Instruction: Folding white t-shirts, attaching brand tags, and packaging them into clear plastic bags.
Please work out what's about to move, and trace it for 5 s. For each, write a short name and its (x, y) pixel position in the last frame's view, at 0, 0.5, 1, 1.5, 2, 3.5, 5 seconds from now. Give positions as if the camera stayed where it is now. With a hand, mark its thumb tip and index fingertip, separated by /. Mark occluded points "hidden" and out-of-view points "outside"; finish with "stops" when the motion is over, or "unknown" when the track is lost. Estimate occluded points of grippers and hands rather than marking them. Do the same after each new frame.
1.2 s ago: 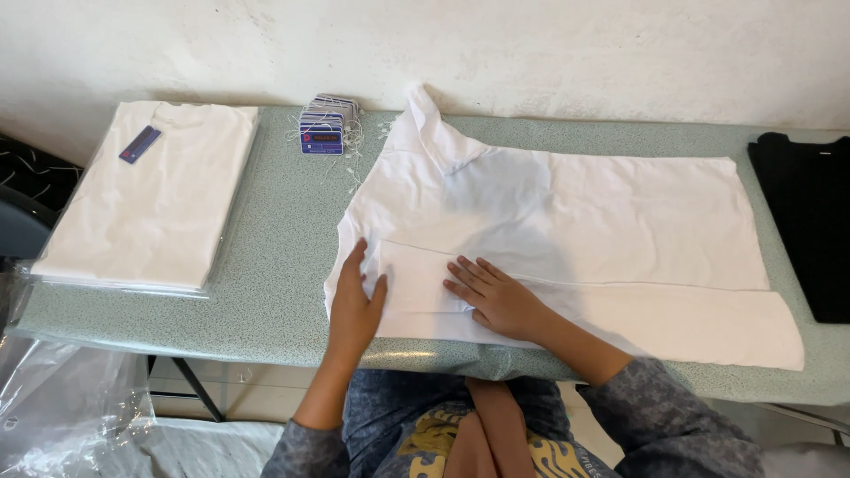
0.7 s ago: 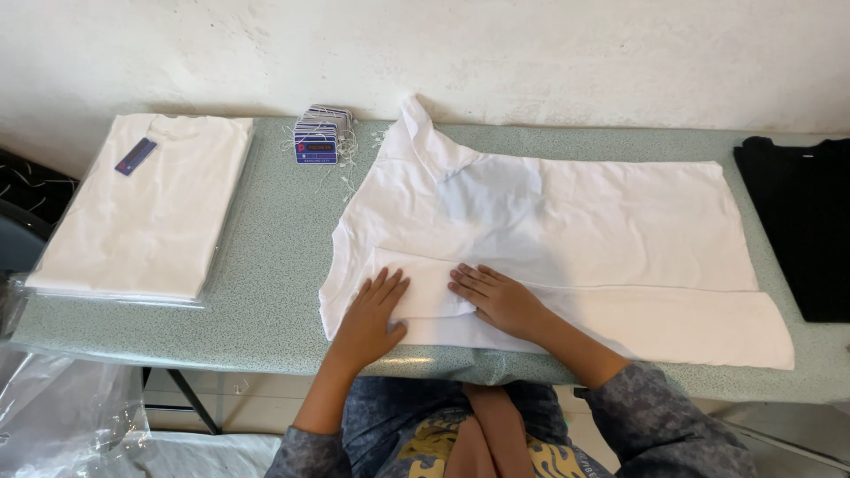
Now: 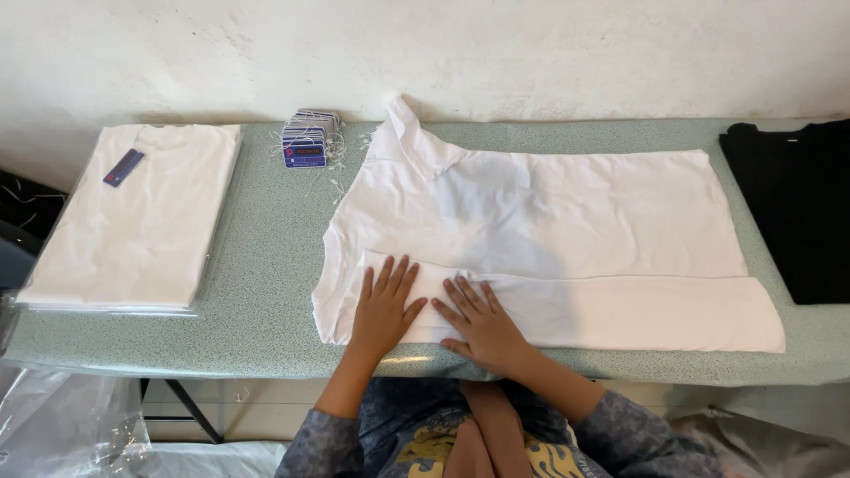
white t-shirt: (534, 250) (531, 248) (538, 250) (544, 256) (544, 256) (514, 263) (545, 276)
left hand: (427, 299)/(418, 265) (308, 344)/(308, 337) (320, 330)/(325, 341) (299, 339)/(297, 327) (384, 215)/(390, 205) (345, 174)/(346, 182) (371, 310)/(378, 270)
right hand: (440, 341)/(432, 301) (736, 333)/(768, 342) (759, 326)/(774, 332) (801, 336)/(838, 337) (472, 226)/(469, 200) (681, 172)/(684, 164) (438, 282)/(435, 280)

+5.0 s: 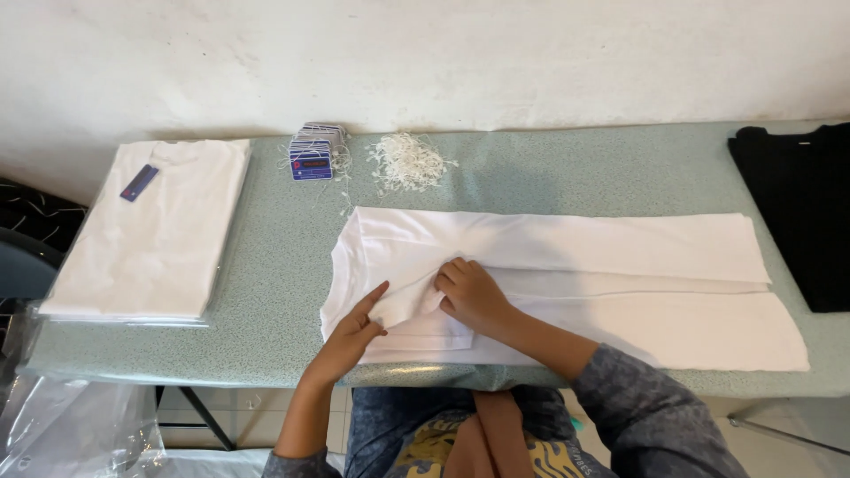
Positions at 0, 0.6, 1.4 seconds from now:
left hand: (379, 323)/(386, 283) (378, 265)/(370, 276) (388, 258)/(390, 233)
right hand: (446, 294)/(442, 291) (463, 253)/(463, 248) (463, 243)/(459, 230)

